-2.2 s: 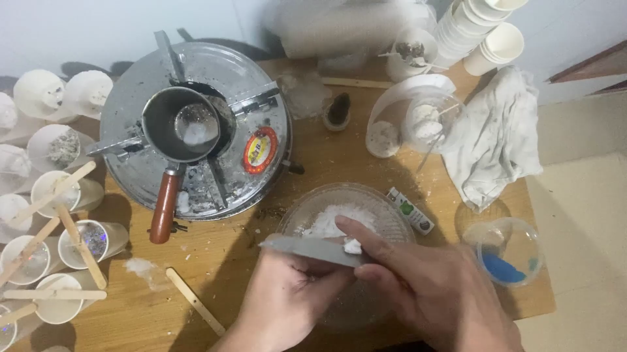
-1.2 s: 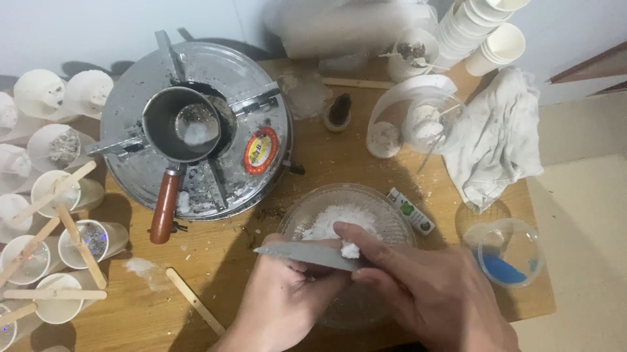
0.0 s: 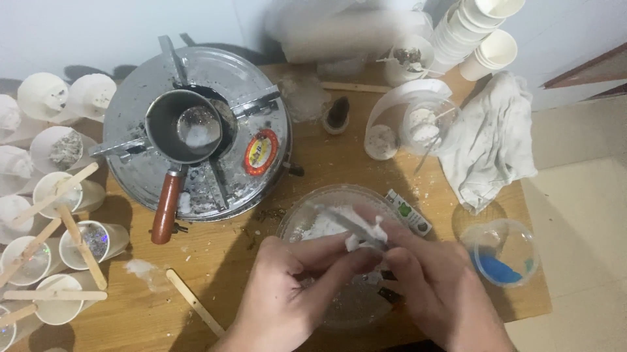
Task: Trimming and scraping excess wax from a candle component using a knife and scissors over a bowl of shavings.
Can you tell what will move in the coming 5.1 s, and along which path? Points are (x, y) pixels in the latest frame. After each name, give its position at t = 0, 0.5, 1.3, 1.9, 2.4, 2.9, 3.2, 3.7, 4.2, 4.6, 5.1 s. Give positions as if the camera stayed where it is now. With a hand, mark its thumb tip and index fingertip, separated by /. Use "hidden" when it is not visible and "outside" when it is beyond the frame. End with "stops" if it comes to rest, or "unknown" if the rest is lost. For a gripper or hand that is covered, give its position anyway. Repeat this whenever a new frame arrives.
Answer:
knife with yellow handle: (366, 237) (353, 251) (350, 264) (347, 249) (351, 259) (349, 255) (354, 254) (363, 287) (369, 267) (378, 279) (362, 270)
small white wax piece with wick: (355, 242) (355, 239) (350, 238) (350, 236) (349, 241) (350, 238) (355, 245) (360, 273) (374, 270) (373, 271) (366, 265)
left hand: (372, 258)/(374, 278) (358, 258)/(374, 266) (354, 241)/(350, 278) (344, 250)/(361, 230) (346, 247)/(367, 239) (348, 237)/(374, 247) (347, 271)/(339, 233) (350, 281)/(381, 261) (372, 289)/(381, 296) (368, 281)/(385, 273) (361, 273)/(377, 252)
right hand: (390, 246)/(371, 221) (379, 264)/(355, 222) (373, 277)/(363, 221) (372, 269)/(358, 219) (376, 272)/(353, 231) (373, 278)/(356, 231) (383, 279)/(366, 236) (392, 310)/(361, 259) (400, 291)/(378, 274) (409, 297)/(362, 250) (395, 290)/(365, 271)

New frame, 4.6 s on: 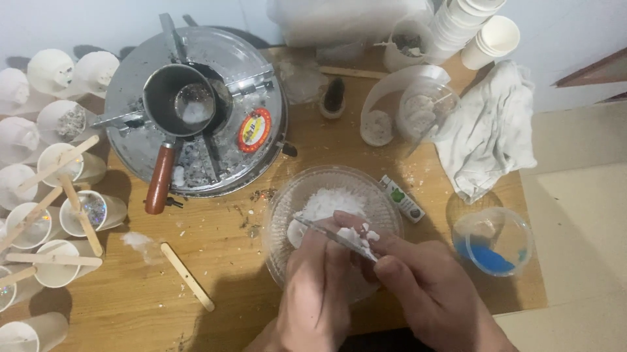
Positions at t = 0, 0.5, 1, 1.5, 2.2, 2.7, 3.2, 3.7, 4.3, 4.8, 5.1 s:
knife with yellow handle: (355, 246) (341, 240) (336, 239) (331, 241) (326, 247) (329, 244) (327, 244) (321, 244) (355, 231) (329, 241) (332, 236)
small white wax piece with wick: (348, 237) (344, 233) (338, 228) (334, 234) (334, 239) (335, 236) (330, 232) (327, 236) (337, 234) stops
left hand: (339, 242)/(363, 242) (336, 238)/(357, 222) (328, 240)/(354, 224) (330, 248)/(342, 219) (338, 252)/(343, 224) (338, 250)/(336, 221) (332, 248)/(340, 219) (332, 257)/(328, 219) (318, 243)/(338, 238) (312, 244)/(326, 226) (316, 248)/(332, 252)
right hand: (381, 261)/(343, 220) (371, 259)/(346, 243) (362, 255)/(335, 209) (358, 260)/(334, 224) (355, 265)/(331, 227) (355, 262)/(330, 215) (357, 260)/(337, 216) (351, 266)/(331, 223) (372, 240)/(328, 216) (355, 257)/(327, 217) (356, 248)/(324, 222)

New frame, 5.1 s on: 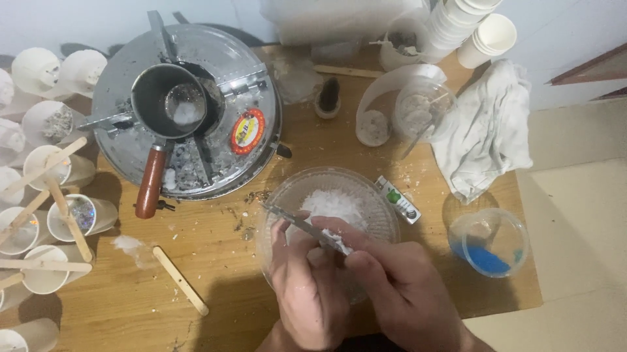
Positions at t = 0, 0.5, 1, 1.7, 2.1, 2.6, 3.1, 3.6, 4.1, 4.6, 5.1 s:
knife with yellow handle: (329, 241) (344, 253) (344, 265) (343, 252) (362, 233) (341, 246) (353, 240) (345, 232) (357, 226) (349, 226) (352, 229)
small white wax piece with wick: (329, 238) (341, 240) (334, 243) (351, 241) (358, 237) (349, 250) (345, 239) (341, 234) (336, 232) (343, 226) (337, 230)
left hand: (313, 254)/(329, 256) (314, 242)/(329, 261) (304, 257)/(317, 240) (330, 238)/(332, 236) (347, 235)/(361, 244) (335, 255)/(335, 280) (319, 230)/(331, 268) (327, 233)/(345, 253) (314, 232)/(341, 256) (336, 231)/(346, 247) (320, 231)/(341, 257)
right hand: (353, 254)/(321, 226) (369, 264)/(333, 213) (370, 283)/(355, 215) (366, 273)/(347, 214) (387, 245)/(346, 217) (371, 262)/(329, 225) (372, 250)/(330, 204) (368, 253)/(332, 223) (380, 240)/(329, 209) (365, 243)/(335, 212) (379, 245)/(340, 266)

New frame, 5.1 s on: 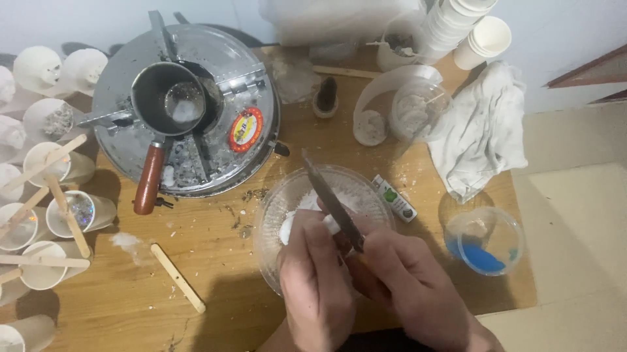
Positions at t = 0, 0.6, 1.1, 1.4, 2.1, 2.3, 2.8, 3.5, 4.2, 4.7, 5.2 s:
knife with yellow handle: (346, 224) (341, 221) (343, 219) (343, 216) (332, 216) (347, 205) (375, 209) (380, 208) (403, 188) (395, 201) (407, 242)
small white wax piece with wick: (331, 225) (334, 222) (330, 220) (337, 218) (320, 215) (328, 214) (323, 217) (294, 242) hidden hidden hidden
left hand: (314, 225)/(335, 251) (321, 223)/(333, 245) (314, 220)/(331, 245) (321, 216)/(332, 248) (300, 210)/(337, 218) (315, 207)/(324, 233) (323, 223)/(331, 239) (301, 248)/(287, 234) (345, 238)/(340, 236) (296, 235)/(299, 226) (312, 229)/(313, 245)
right hand: (371, 239)/(334, 260) (356, 232)/(325, 213) (367, 231)/(374, 276) (361, 230)/(329, 201) (349, 228)/(316, 196) (368, 221)/(383, 268) (395, 221)/(361, 200) (400, 228)/(393, 191) (420, 204)/(462, 195) (419, 219)/(447, 209) (431, 256)/(449, 255)

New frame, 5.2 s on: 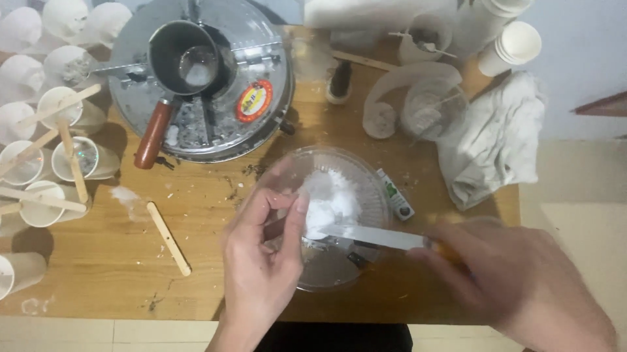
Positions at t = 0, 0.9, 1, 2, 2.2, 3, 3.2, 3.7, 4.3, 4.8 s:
knife with yellow handle: (400, 240) (376, 161) (367, 159) (340, 186) (338, 162) (366, 183) (367, 175) (360, 193) (336, 203) (339, 203)
round white candle with wick: (317, 220) (317, 220) (317, 220) (328, 205) (328, 194) (341, 199) (339, 203) (340, 197) (343, 185) (350, 174)
left hand: (302, 203)/(301, 220) (341, 214)/(340, 223) (334, 209)/(336, 220) (330, 233)/(320, 190) (322, 209)/(322, 184) (327, 224)/(337, 185) (299, 167)/(346, 188) (326, 147)/(320, 213) (311, 171)/(357, 178) (344, 190)/(349, 164)
right hand: (422, 256)/(441, 259) (360, 203)/(359, 215) (354, 206)/(378, 229) (344, 208)/(338, 202) (345, 198)/(347, 203) (357, 205)/(353, 202) (359, 202)/(357, 203) (360, 222)/(368, 185) (359, 223)/(368, 161) (364, 221)/(354, 175)

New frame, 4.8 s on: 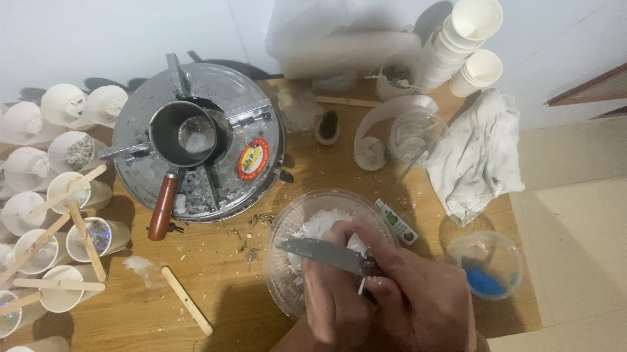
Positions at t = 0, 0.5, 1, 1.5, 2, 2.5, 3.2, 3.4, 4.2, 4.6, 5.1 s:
knife with yellow handle: (348, 260) (339, 259) (340, 272) (336, 284) (337, 269) (354, 254) (338, 290) (334, 287) (355, 250) (343, 282) (363, 256)
round white candle with wick: (357, 247) (349, 269) (343, 258) (342, 264) (348, 272) (349, 273) (336, 262) (337, 262) (354, 272) (327, 275) (316, 309)
left hand: (354, 263)/(352, 227) (317, 248)/(348, 262) (334, 258)/(349, 231) (341, 261)/(351, 242) (323, 284)/(331, 268) (364, 273)/(347, 249) (366, 278)/(349, 259) (350, 254)/(351, 256) (335, 255)/(353, 262) (317, 259)/(316, 290) (315, 316)/(314, 288)
right hand: (374, 276)/(356, 230) (370, 280)/(338, 236) (368, 287)/(353, 229) (361, 301)/(345, 240) (366, 292)/(341, 244) (377, 267)/(357, 233) (360, 305)/(348, 235) (361, 303)/(346, 237) (374, 267)/(352, 226) (368, 293)/(350, 240) (378, 264)/(389, 252)

